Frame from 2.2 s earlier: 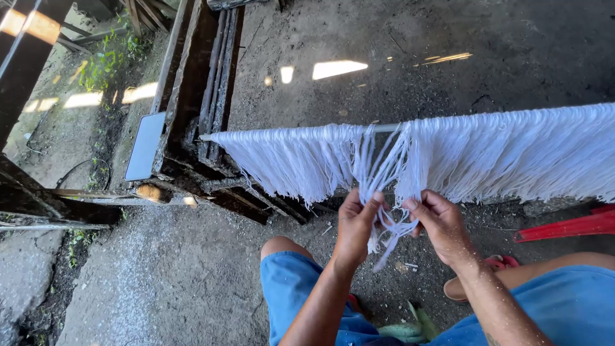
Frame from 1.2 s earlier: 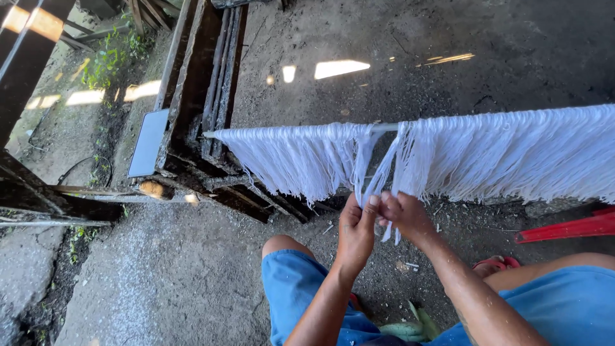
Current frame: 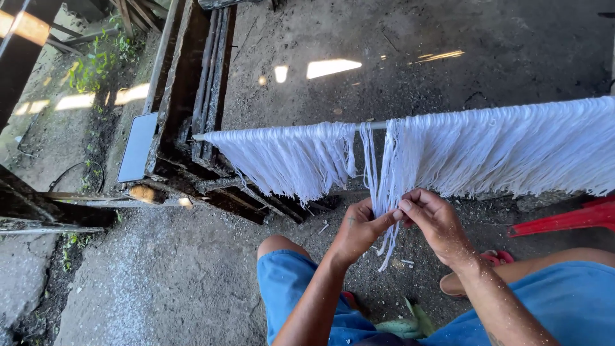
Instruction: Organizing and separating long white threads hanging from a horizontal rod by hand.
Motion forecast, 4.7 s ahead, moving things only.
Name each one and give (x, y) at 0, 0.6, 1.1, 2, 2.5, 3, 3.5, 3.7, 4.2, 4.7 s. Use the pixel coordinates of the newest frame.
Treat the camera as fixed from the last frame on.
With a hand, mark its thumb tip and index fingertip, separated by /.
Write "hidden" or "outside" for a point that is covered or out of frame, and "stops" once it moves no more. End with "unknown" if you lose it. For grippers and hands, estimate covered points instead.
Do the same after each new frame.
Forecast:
bunch of long white threads: (386, 183) (385, 185) (380, 182) (373, 181) (380, 184) (381, 178) (385, 180) (383, 181) (391, 181) (387, 185)
left hand: (409, 209)/(397, 216) (401, 210)/(398, 221) (388, 213)/(385, 215) (352, 212)/(353, 214) (381, 215)/(375, 221) (361, 220)/(360, 224) (356, 226)/(353, 231) (374, 225)/(367, 230) (326, 207)/(329, 209) (371, 208)/(373, 212)
right hand: (402, 202)/(398, 204) (406, 198)/(400, 193) (390, 205)/(391, 209) (415, 197)/(415, 194) (379, 199)/(381, 202) (387, 201)/(380, 198) (406, 200)/(403, 182) (380, 209)/(370, 200) (398, 195)/(403, 200) (374, 221)/(376, 221)

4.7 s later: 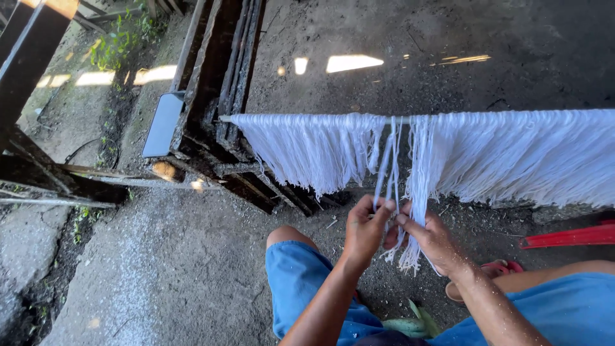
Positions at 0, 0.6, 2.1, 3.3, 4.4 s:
bunch of long white threads: (407, 183) (406, 181) (413, 179) (426, 160) (411, 163)
left hand: (391, 203)/(393, 207) (386, 212)/(383, 215) (383, 211)/(382, 217) (369, 197)/(371, 203) (360, 131)/(346, 140)
right hand: (392, 216)/(394, 217) (388, 201)/(386, 200) (396, 204)/(397, 205) (411, 207)/(407, 205) (412, 158)/(406, 169)

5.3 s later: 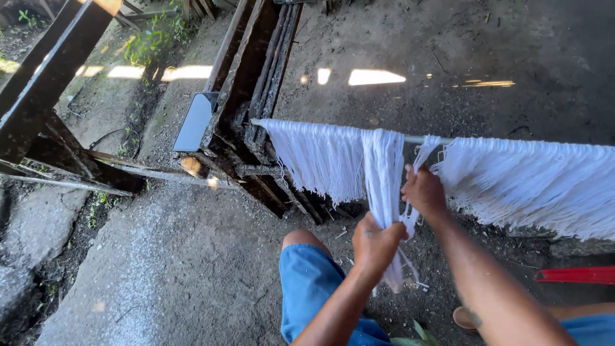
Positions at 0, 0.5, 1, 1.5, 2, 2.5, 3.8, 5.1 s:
bunch of long white threads: (396, 192) (419, 190) (414, 205) (416, 207) (418, 203) (419, 204) (417, 200) (427, 206)
left hand: (407, 235)/(393, 228) (388, 205)/(374, 190) (411, 207)/(410, 209) (400, 220)/(415, 226) (419, 228)/(406, 226) (406, 231)/(403, 242) (402, 246)/(399, 248) (376, 215)/(386, 221)
right hand: (407, 167)/(406, 181) (407, 225)/(407, 231) (421, 204)/(418, 204) (414, 228)/(413, 229) (414, 235)/(414, 237) (428, 228)/(427, 236) (413, 226)/(414, 233) (441, 224)/(435, 227)

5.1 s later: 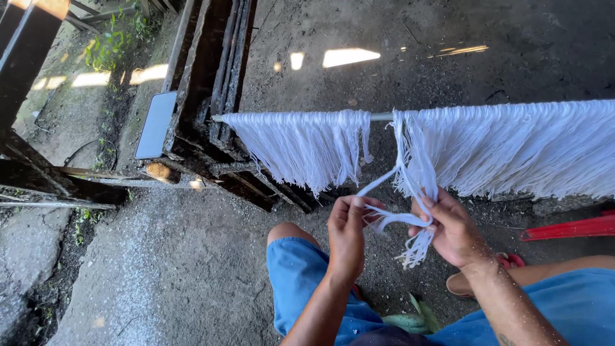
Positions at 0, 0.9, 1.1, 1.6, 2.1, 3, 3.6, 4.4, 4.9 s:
left hand: (357, 198)/(368, 202) (407, 195)/(408, 199) (375, 192)/(379, 196) (389, 219)/(389, 222) (371, 219)/(367, 228) (390, 199)/(390, 201) (398, 213)/(391, 220) (403, 216)/(397, 217) (390, 223)/(379, 228)
right hand: (423, 200)/(418, 203) (409, 207)/(405, 211) (426, 202)/(421, 210) (406, 203)/(396, 199) (431, 195)/(426, 186) (430, 193)/(433, 195) (428, 175)/(424, 178) (399, 201)/(399, 208) (421, 196)/(413, 183)

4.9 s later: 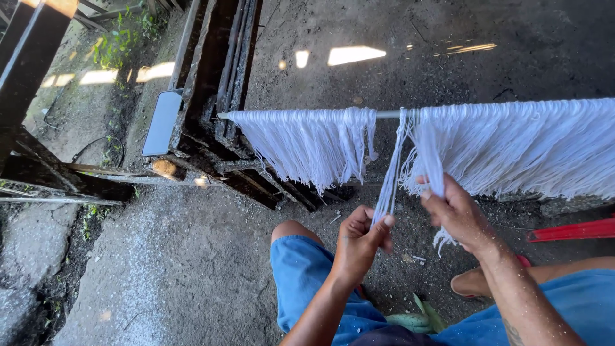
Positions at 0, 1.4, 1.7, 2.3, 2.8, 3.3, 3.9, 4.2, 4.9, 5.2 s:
bunch of long white threads: (409, 175) (409, 174) (407, 176) (416, 178) (414, 179) (436, 173) (371, 122) (412, 153) (406, 175) (409, 167)
left hand: (393, 220)/(382, 226) (382, 230)/(379, 240) (384, 213)/(384, 218) (389, 218)/(387, 220) (399, 226)/(393, 235) (422, 253)/(415, 260) (351, 129)/(353, 106) (358, 136)/(355, 105) (405, 197)/(395, 202) (413, 209)/(398, 205)
right hand: (424, 194)/(416, 181) (408, 198)/(402, 194) (394, 204)/(395, 207) (413, 210)/(410, 205) (402, 219)/(399, 219) (441, 213)/(435, 224) (372, 121)/(368, 111) (404, 164)/(395, 178) (427, 197)/(402, 213) (405, 188)/(408, 190)

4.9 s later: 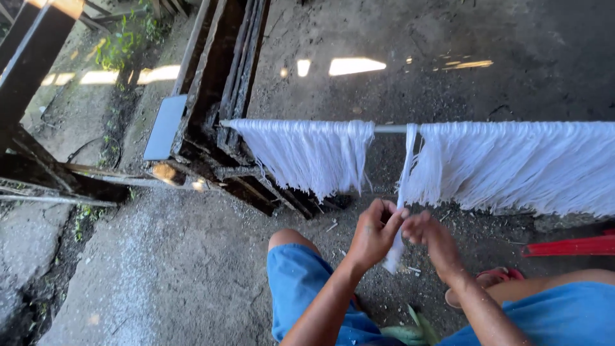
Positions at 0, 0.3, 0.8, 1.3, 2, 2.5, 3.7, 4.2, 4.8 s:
left hand: (404, 210)/(394, 216) (412, 222)/(398, 219) (404, 236)/(399, 230) (387, 246)/(381, 248) (397, 217)/(387, 225) (386, 222)/(401, 237) (376, 243)/(397, 253) (381, 229)/(380, 235) (376, 238)/(376, 252)
right hand: (426, 211)/(401, 226) (405, 201)/(407, 203) (409, 206)/(406, 216) (425, 227)/(427, 228) (401, 237)/(394, 243) (408, 208)/(405, 210) (401, 223)/(390, 220) (410, 229)/(398, 227) (421, 217)/(403, 220)

